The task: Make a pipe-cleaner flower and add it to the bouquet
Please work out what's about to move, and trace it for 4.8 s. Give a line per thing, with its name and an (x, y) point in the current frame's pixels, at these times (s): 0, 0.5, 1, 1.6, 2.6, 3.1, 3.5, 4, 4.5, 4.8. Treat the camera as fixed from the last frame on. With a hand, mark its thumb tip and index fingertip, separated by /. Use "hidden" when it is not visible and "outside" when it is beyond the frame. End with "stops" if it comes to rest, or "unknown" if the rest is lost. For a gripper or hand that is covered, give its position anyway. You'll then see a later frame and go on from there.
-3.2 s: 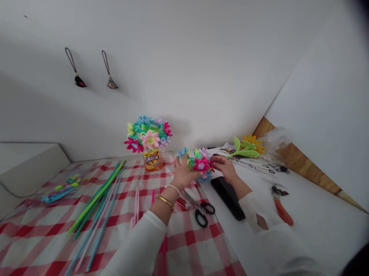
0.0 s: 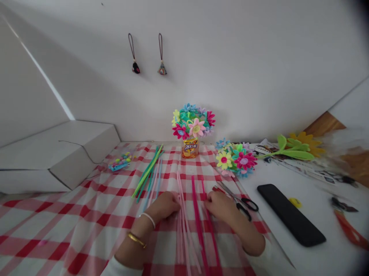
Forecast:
black-handled scissors: (238, 201) (238, 201) (236, 198) (233, 195) (202, 208) (204, 210) (205, 210) (207, 212) (220, 199) (226, 185)
light pink pipe cleaner: (179, 230) (173, 223) (167, 204) (169, 215) (174, 199) (186, 207) (186, 209) (188, 210) (191, 211) (188, 208)
left hand: (179, 208)/(177, 213) (178, 204)/(175, 205) (179, 186)/(174, 186) (183, 186)/(184, 193) (182, 181)/(189, 181) (198, 198)/(197, 210) (199, 200)/(201, 214) (198, 203)/(206, 203) (198, 202)/(208, 199) (196, 196)/(201, 214)
right hand: (208, 201)/(209, 205) (214, 193)/(216, 199) unknown

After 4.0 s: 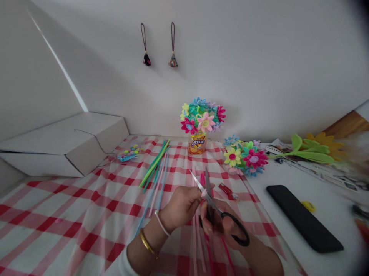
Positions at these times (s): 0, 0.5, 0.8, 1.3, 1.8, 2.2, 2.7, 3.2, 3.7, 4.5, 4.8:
black-handled scissors: (214, 206) (228, 194) (235, 181) (231, 187) (239, 187) (232, 186) (236, 186) (233, 182) (234, 183) (236, 188) (236, 187)
light pink pipe cleaner: (194, 203) (198, 204) (195, 200) (201, 212) (201, 211) (203, 209) (200, 217) (198, 216) (197, 219) (194, 231) (194, 227)
left hand: (205, 197)/(213, 198) (205, 196)/(215, 194) (204, 190)/(208, 208) (211, 194)/(207, 200) (210, 192)/(207, 205) (212, 194)/(212, 205) (211, 197)/(216, 210) (209, 196)/(205, 204) (213, 197)/(211, 205) (210, 202)/(214, 215) (211, 201)/(213, 210)
right hand: (233, 222)/(204, 222) (238, 209)/(217, 203) (219, 194)/(223, 180) (214, 199)/(220, 187) (219, 194)/(227, 186) (217, 195)/(222, 183) (217, 196)/(223, 183) (218, 195)/(221, 183) (217, 195)/(223, 181) (218, 202)/(221, 185) (216, 196)/(224, 184)

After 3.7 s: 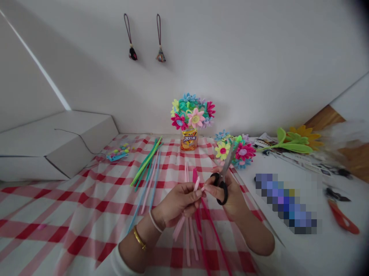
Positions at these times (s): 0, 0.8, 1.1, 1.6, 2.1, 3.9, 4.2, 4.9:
black-handled scissors: (222, 175) (224, 178) (224, 178) (216, 174) (210, 181) (224, 175) (210, 205) (197, 222)
light pink pipe cleaner: (186, 210) (182, 221) (183, 218) (163, 198) stops
light pink pipe cleaner: (187, 226) (187, 226) (187, 226) (187, 226) (187, 226) (195, 196) (188, 186) (179, 191)
left hand: (203, 190)/(202, 198) (200, 194)/(204, 206) (201, 193)/(203, 202) (177, 183)/(172, 175) (170, 180)/(165, 167) (197, 193)/(194, 193) (190, 181)/(187, 184) (180, 175)/(182, 176)
right hand: (207, 187)/(212, 174) (208, 194)/(211, 177) (206, 188)/(214, 176) (204, 182)/(209, 175) (199, 188)/(204, 182) (211, 178)/(218, 170) (199, 202)/(200, 189) (197, 215)/(186, 209)

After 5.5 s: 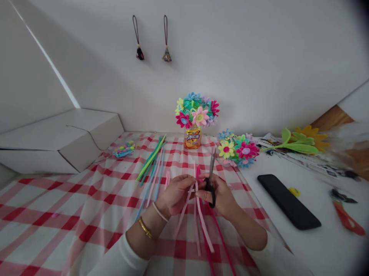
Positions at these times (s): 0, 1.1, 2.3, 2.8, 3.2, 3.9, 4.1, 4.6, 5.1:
black-handled scissors: (210, 181) (202, 195) (206, 188) (205, 187) (216, 176) (215, 176) (215, 176) (215, 175) (223, 172)
light pink pipe cleaner: (195, 189) (179, 178) (191, 183) (189, 184) (176, 184) (171, 181) stops
light pink pipe cleaner: (197, 215) (197, 215) (197, 215) (197, 215) (197, 215) (197, 215) (197, 215) (188, 210) (200, 195)
left hand: (198, 179)/(196, 182) (183, 164)/(183, 168) (196, 180)/(204, 185) (196, 179)/(202, 184) (183, 167)/(182, 170) (169, 165)/(167, 166) (186, 179)/(183, 182) (189, 197)/(190, 200) (199, 195)/(195, 196)
right hand: (197, 193)/(201, 179) (204, 206)/(191, 203) (213, 190)/(200, 205) (209, 190)/(202, 205) (218, 176)/(205, 180) (212, 175)/(204, 179) (209, 176)/(205, 179) (206, 177)/(206, 183) (208, 177)/(213, 170)

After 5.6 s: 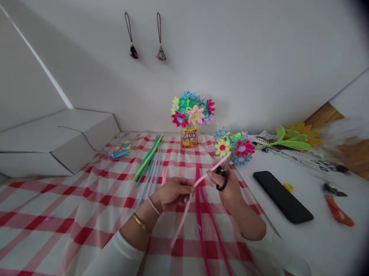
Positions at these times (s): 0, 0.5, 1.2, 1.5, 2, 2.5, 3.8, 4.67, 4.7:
black-handled scissors: (223, 170) (223, 168) (216, 176) (224, 169) (211, 174) (211, 175) (216, 175) stops
light pink pipe cleaner: (194, 188) (191, 197) (175, 170) (178, 173) (188, 197) (183, 202) (178, 206) stops
left hand: (197, 190)/(193, 190) (194, 195)/(193, 194) (173, 164)/(173, 166) (180, 167)/(179, 170) (198, 183)/(195, 184) (198, 185)/(196, 187) (199, 186)/(198, 189) (199, 189)/(199, 192) (199, 189)/(199, 192)
right hand: (209, 172)/(215, 167) (210, 170)/(214, 164) (202, 185)/(204, 175) (210, 175)/(213, 166) (199, 185)/(202, 174) (199, 186)/(202, 174) (201, 187)/(205, 174) stops

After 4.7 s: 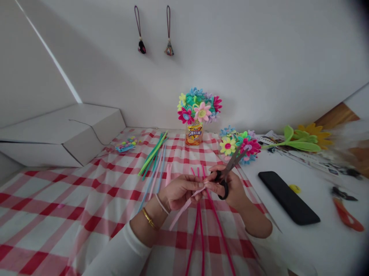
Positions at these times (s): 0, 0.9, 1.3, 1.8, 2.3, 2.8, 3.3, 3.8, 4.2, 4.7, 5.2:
black-handled scissors: (225, 172) (228, 165) (217, 171) (213, 175) (211, 176) (209, 178) (207, 179) (211, 176) (210, 177) (209, 178) (208, 180)
light pink pipe cleaner: (189, 201) (197, 199) (189, 171) (188, 167) (188, 166) (187, 169) (185, 175) (186, 167) (186, 168) (187, 170) (183, 175)
left hand: (205, 185)/(204, 188) (206, 192)/(209, 195) (190, 166)/(191, 165) (192, 165)/(191, 164) (193, 166)/(192, 165) (179, 158)/(183, 157) (173, 155)/(175, 154) (194, 172)/(195, 165) (184, 159)/(186, 162) (173, 154)/(178, 154) (172, 154)/(175, 155)
right hand: (208, 184)/(211, 172) (213, 172)/(217, 165) (205, 180)/(208, 171) (201, 185)/(204, 177) (198, 185)/(203, 176) (197, 187)/(199, 173) (196, 192)/(197, 176) (198, 185)/(200, 172) (198, 187)/(199, 171) (197, 190)/(197, 175) (195, 194)/(195, 177)

